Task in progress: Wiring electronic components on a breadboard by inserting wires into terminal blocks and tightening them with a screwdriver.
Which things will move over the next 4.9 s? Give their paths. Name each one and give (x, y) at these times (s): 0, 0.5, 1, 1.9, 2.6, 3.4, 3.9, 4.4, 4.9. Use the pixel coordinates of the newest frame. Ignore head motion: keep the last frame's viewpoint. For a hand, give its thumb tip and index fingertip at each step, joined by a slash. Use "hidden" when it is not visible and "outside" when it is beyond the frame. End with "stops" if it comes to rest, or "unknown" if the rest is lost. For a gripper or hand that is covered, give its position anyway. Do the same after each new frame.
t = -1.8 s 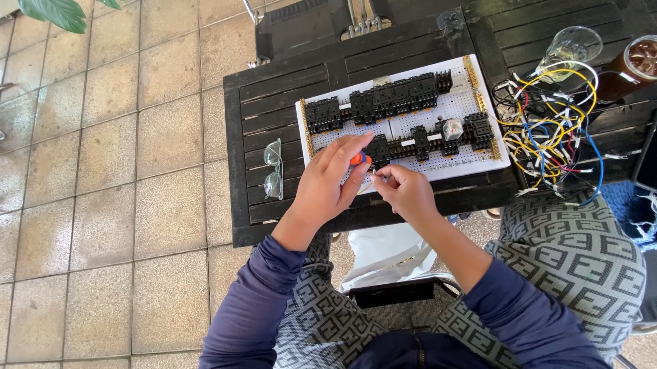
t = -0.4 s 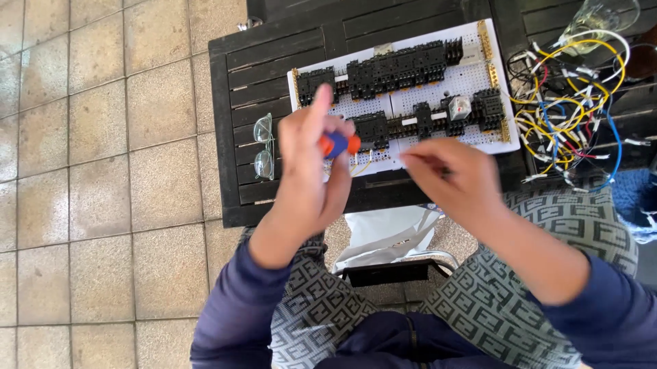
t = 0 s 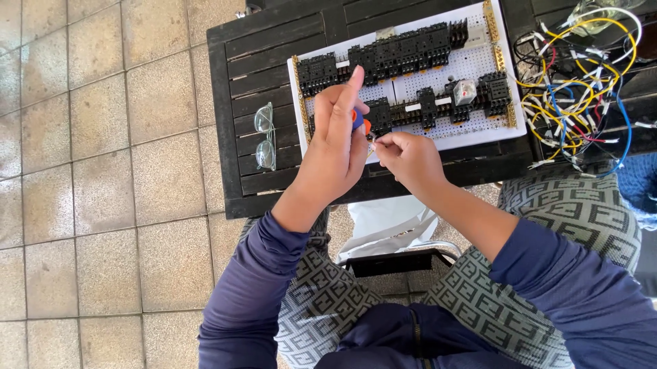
orange and blue screwdriver: (360, 124) (360, 123) (357, 121) (350, 115) (287, 135) (284, 127) (330, 137) (329, 125) (352, 133)
short yellow wire with white ends: (323, 167) (323, 167) (323, 167) (323, 167) (323, 167) (323, 167) (323, 167) (323, 167) (344, 178)
longer yellow wire with white ends: hidden hidden hidden (347, 181) (323, 180) (312, 181) (334, 184) (333, 182) (339, 188)
left hand: (357, 123)/(358, 77) (357, 126)/(364, 76) (386, 128)/(395, 105) (362, 115)/(360, 80) (293, 137)/(291, 116) (305, 122)/(280, 104) (344, 137)/(337, 117) (345, 124)/(340, 105) (365, 117)/(346, 101)
right hand: (377, 145)/(374, 149) (379, 148)/(377, 145) (382, 147)/(385, 161) (366, 168)/(372, 170) (358, 159)/(360, 152) (326, 164)/(331, 164) (358, 182)/(353, 180) stops

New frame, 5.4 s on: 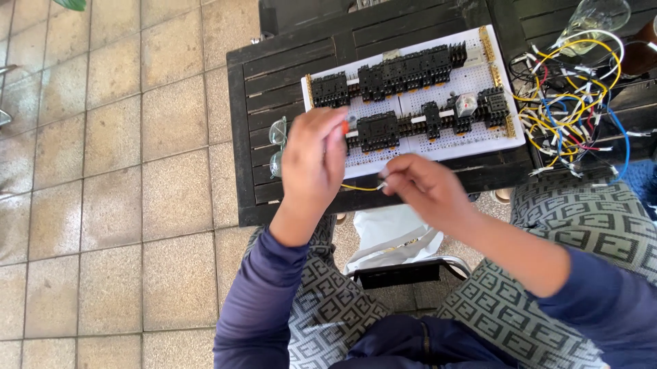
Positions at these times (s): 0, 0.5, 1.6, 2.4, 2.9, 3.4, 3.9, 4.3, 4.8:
orange and blue screwdriver: (344, 128) (372, 175) (383, 191) (403, 202) (409, 194) (396, 164) (384, 124) (381, 119) hidden
short yellow wire with white ends: (385, 176) (427, 148) (428, 168) (442, 179) (458, 177) (457, 165) (412, 161) stops
left hand: (337, 129)/(347, 108) (408, 162)/(409, 164) (411, 175)/(400, 186) (423, 189)/(413, 209) (435, 186)/(425, 205) (402, 179)/(412, 155) (391, 127)/(390, 102) (388, 120)/(389, 94) (422, 131)/(414, 115)
right hand: (389, 181)/(381, 177) (412, 180)/(407, 177) (420, 190)/(416, 186) (432, 184)/(432, 185) (435, 183)/(429, 181) (435, 164)/(431, 159) (399, 157)/(402, 151) (398, 153)/(405, 149) (402, 152)/(409, 145)

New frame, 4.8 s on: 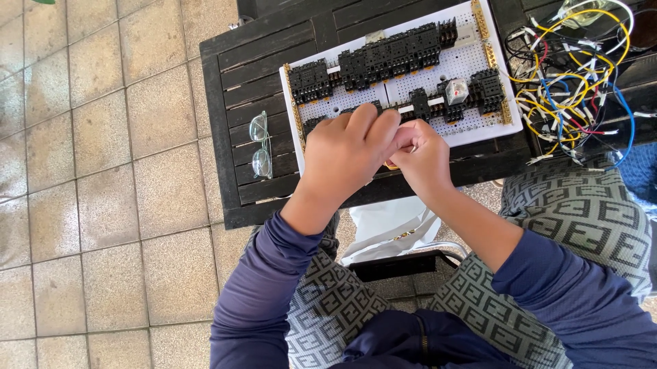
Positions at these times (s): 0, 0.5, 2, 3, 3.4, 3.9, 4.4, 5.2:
left hand: (403, 131)/(393, 113) (376, 117)/(380, 77) (380, 127)/(386, 70) (382, 123)/(386, 60) (390, 110)/(389, 69) (388, 121)/(389, 67) (391, 119)/(390, 71) (401, 109)/(389, 90)
right hand: (388, 147)/(395, 138) (385, 151)/(393, 142) (382, 148)/(392, 146) (382, 143)/(393, 142) (387, 145)/(397, 148) (386, 146)/(397, 147) (385, 146)/(390, 144) (388, 141)/(399, 153)

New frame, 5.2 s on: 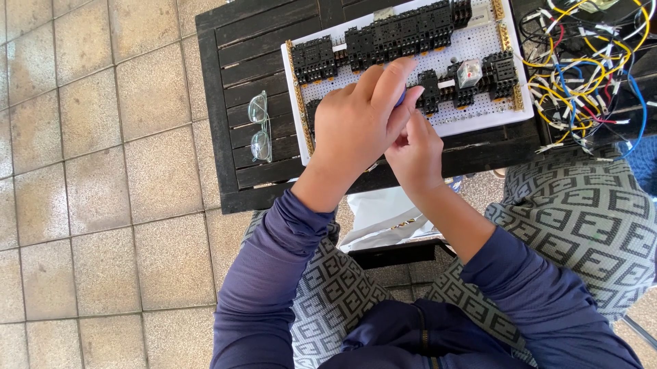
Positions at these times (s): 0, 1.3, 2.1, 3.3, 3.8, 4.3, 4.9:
orange and blue screwdriver: (401, 98) (393, 94) (395, 94) (386, 89) stops
left hand: (417, 86)/(405, 65) (408, 86)/(397, 62) (408, 87)/(397, 64) (405, 86)/(389, 62) stops
right hand: (396, 124)/(407, 137) (391, 133)/(399, 129) (386, 126)/(394, 119) (386, 132)/(401, 126) (384, 129)/(399, 125) (385, 130)/(401, 129) (396, 137)/(408, 126)

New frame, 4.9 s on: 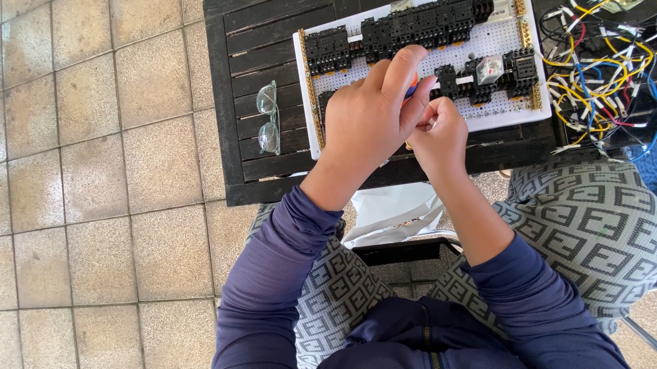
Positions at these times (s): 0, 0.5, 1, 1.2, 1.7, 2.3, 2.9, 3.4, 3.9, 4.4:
right hand: (412, 133)/(425, 122) (415, 133)/(426, 122) (411, 128)/(429, 123) (414, 113)/(429, 123) (412, 131)/(433, 122) (412, 132)/(432, 122) (413, 132)/(431, 120) (411, 120)/(431, 127) (408, 130)/(427, 123) (408, 130)/(428, 127)

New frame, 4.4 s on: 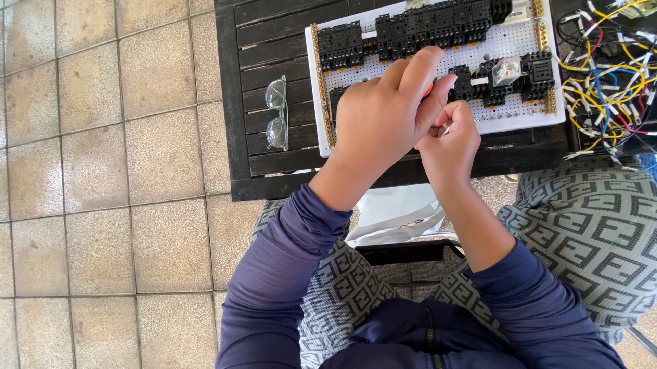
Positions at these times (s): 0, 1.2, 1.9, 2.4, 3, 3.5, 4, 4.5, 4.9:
orange and blue screwdriver: (428, 89) (427, 91) (430, 90) (429, 91) (434, 77) (440, 86) (447, 96) (439, 69) (441, 85)
left hand: (451, 78)/(433, 58) (448, 80)/(433, 58) (450, 81)/(433, 57) (448, 80)/(434, 58) (444, 79)/(453, 34) (436, 76)/(461, 41) (446, 85)/(471, 56) (439, 82)/(466, 58) (431, 80)/(463, 50)
right hand: (420, 130)/(442, 128) (412, 125)/(432, 122) (412, 124)/(430, 119) (414, 123)/(432, 122) (416, 119)/(429, 117) (418, 120)/(429, 118) (420, 111)/(431, 117) (417, 122)/(428, 117) (418, 122)/(427, 116)

